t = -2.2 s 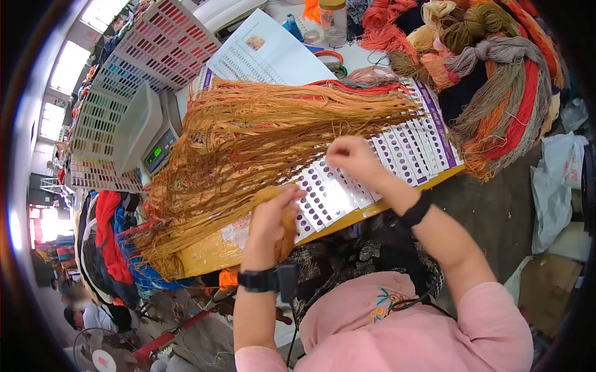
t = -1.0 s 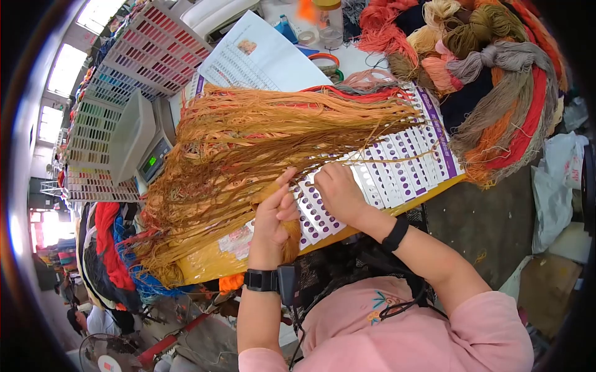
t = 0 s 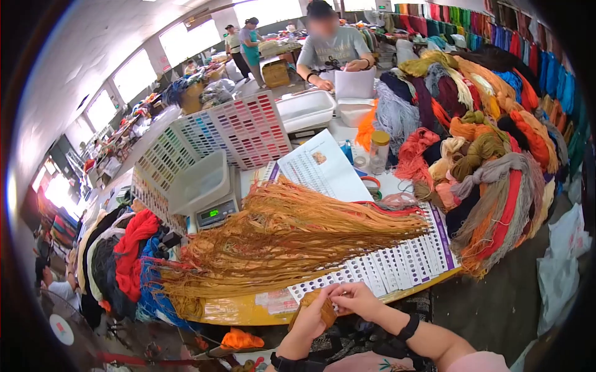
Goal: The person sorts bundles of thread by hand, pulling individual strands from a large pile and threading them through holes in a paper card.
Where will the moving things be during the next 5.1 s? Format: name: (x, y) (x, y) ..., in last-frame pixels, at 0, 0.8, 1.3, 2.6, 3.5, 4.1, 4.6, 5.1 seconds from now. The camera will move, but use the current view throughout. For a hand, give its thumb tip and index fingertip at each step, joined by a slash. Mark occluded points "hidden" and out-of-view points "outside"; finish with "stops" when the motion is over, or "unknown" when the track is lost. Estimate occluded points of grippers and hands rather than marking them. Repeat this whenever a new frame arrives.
mustard thread bundle: (315, 305) (309, 309) (320, 310) (327, 309) (330, 273) (332, 265) (334, 282) (331, 267)
mustard thread strand: hidden hidden hidden (341, 303) (373, 276) (399, 260) (398, 263) (398, 271)
left hand: (319, 290)/(337, 287) (318, 300)/(331, 294) (316, 294)/(338, 290) (327, 296)/(343, 293) (344, 269)/(346, 269) (350, 265)/(351, 269) (339, 261)/(345, 257) (351, 270)/(350, 271)
right hand: (336, 295)/(333, 298) (344, 300)/(341, 304) (341, 305)/(337, 307) (351, 302)/(348, 304) (369, 253)/(370, 255) (357, 277)/(358, 263) (365, 268)/(361, 263) (366, 271)/(364, 262)

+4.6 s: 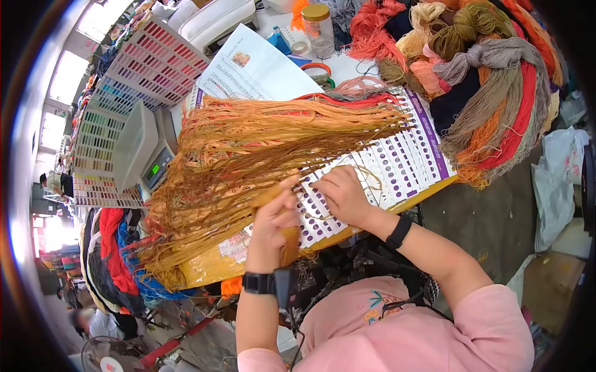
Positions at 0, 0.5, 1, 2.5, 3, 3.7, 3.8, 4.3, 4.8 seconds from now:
mustard thread bundle: (285, 223) (281, 198) (259, 253) (270, 291) (275, 292) (223, 277) (230, 250) (282, 195) (287, 202)
mustard thread strand: (371, 179) (373, 189) (278, 201) hidden hidden hidden hidden hidden hidden
left hand: (284, 192)/(292, 184) (308, 196)/(307, 197) (234, 202)/(243, 210) (260, 278)/(291, 261) (264, 276)/(298, 258) (176, 260)/(179, 245) (237, 224)/(247, 212) (320, 186)/(322, 193) (297, 182)/(304, 183)
right hand: (325, 191)/(318, 186) (327, 195)/(320, 185) (315, 204)/(316, 177) (297, 274)/(296, 279) (300, 279)/(297, 279) (560, 114)/(558, 107) (437, 122)/(431, 121) (333, 178)/(332, 168) (334, 184)/(329, 176)

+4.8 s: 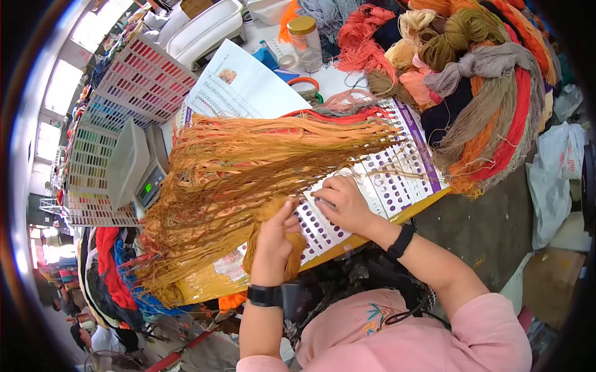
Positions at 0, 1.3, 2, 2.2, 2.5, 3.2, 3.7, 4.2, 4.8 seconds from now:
mustard thread bundle: (277, 223) (285, 288) (285, 290) (285, 289) (283, 290) (216, 291) (295, 200) (288, 203) (206, 265)
mustard thread strand: hidden hidden hidden hidden (299, 282) (435, 227) (393, 168) (391, 175) (245, 216)
left hand: (287, 203)/(294, 203) (265, 271)/(294, 256) (289, 283)/(299, 268) (293, 281)/(298, 269) (290, 280)/(299, 272) (187, 278)/(190, 272) (323, 198)/(323, 204) (305, 191)/(307, 194) (160, 230)/(167, 233)
right hand: (324, 204)/(319, 195) (304, 278)/(301, 282) (312, 277)/(306, 281) (307, 279)/(304, 285) (305, 281)/(303, 284) (523, 128)/(520, 125) (338, 189)/(339, 184) (332, 201)/(329, 190) (326, 206)/(325, 184)

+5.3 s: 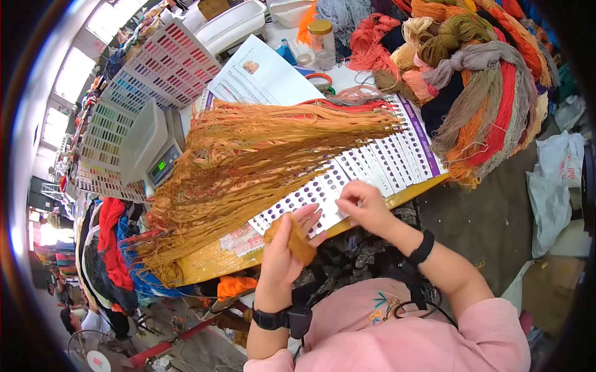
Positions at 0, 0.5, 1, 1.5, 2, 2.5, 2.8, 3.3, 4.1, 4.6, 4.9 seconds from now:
mustard thread bundle: (294, 238) (307, 248) (309, 251) (311, 250) (305, 246) (261, 256) (211, 274) (320, 168) (317, 194) (204, 243) (251, 201)
mustard thread strand: hidden hidden hidden hidden (329, 233) (376, 212) (457, 179) (401, 150) (400, 150) (265, 195) (299, 178)
left hand: (283, 214)/(307, 206) (294, 223)/(329, 217) (291, 225)/(329, 220) (297, 227)/(330, 218) (313, 230)/(324, 222) (210, 238)/(209, 242) (165, 256)/(170, 249) (343, 165)/(346, 173) (319, 161)/(324, 154) (159, 204)/(163, 199) (273, 194)/(273, 191)
right hand: (340, 203)/(344, 206) (325, 237)/(323, 241) (323, 240)/(320, 242) (329, 236)/(325, 240) (339, 231)/(334, 233) (463, 169)/(457, 165) (571, 126)/(570, 120) (354, 163)/(357, 160) (352, 168)/(350, 162) (346, 176)/(346, 158) (345, 176)/(345, 163)

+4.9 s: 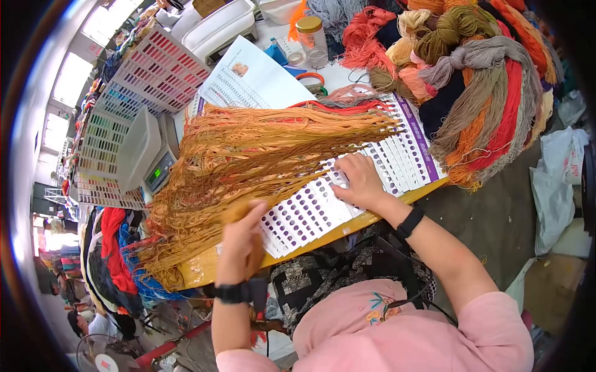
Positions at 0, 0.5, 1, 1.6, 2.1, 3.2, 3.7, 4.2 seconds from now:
mustard thread bundle: (240, 214) (286, 181) (248, 193) (269, 276) (276, 278) (281, 272) (264, 264) (243, 259)
mustard thread strand: (289, 189) (316, 174) (294, 184) hidden hidden hidden hidden hidden
mustard thread strand: hidden hidden hidden hidden hidden (305, 261) (321, 247) hidden
left hand: (262, 206)/(262, 203) (313, 178)/(312, 174) (265, 189)/(259, 189) (255, 255)/(273, 245) (280, 265)/(302, 254) (293, 261)/(303, 257) (257, 250)/(267, 245) (207, 226)/(222, 215)
right hand: (337, 184)/(337, 170) (336, 187)/(330, 171) (336, 186)/(334, 166) (337, 195)/(337, 184) (307, 268)/(306, 271) (312, 262)/(307, 264) (367, 224)/(366, 228) (487, 106)/(480, 100)

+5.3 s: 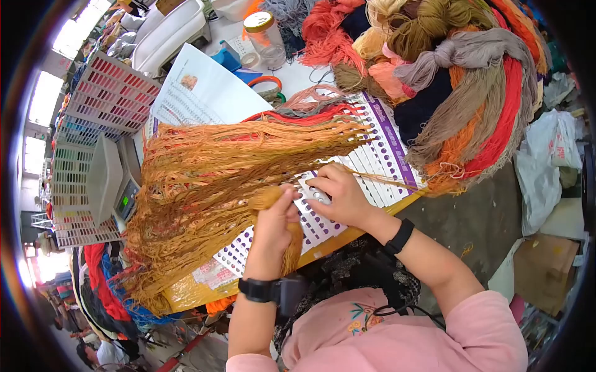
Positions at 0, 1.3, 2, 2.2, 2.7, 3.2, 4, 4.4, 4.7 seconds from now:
mustard thread bundle: (277, 206) (176, 289) (254, 195) (253, 189) (184, 288) (265, 306) stops
mustard thread strand: (377, 178) (230, 223) (294, 185) (292, 183) (233, 221) hidden hidden hidden hidden
left hand: (286, 189)/(291, 186) (116, 270)/(117, 262) (283, 191)/(281, 184) (277, 190)/(273, 185) (136, 276)/(137, 276) (255, 295)/(273, 274) (258, 300)/(276, 276) (272, 299)/(271, 275) (278, 301)/(274, 278)
right hand: (316, 194)/(314, 183) (312, 201)/(310, 175) (312, 202)/(310, 178) (312, 202)/(310, 178) (310, 205)/(310, 183) (299, 284)/(301, 284) (287, 304)/(288, 306) (295, 303)/(292, 305) (295, 306)/(293, 307)

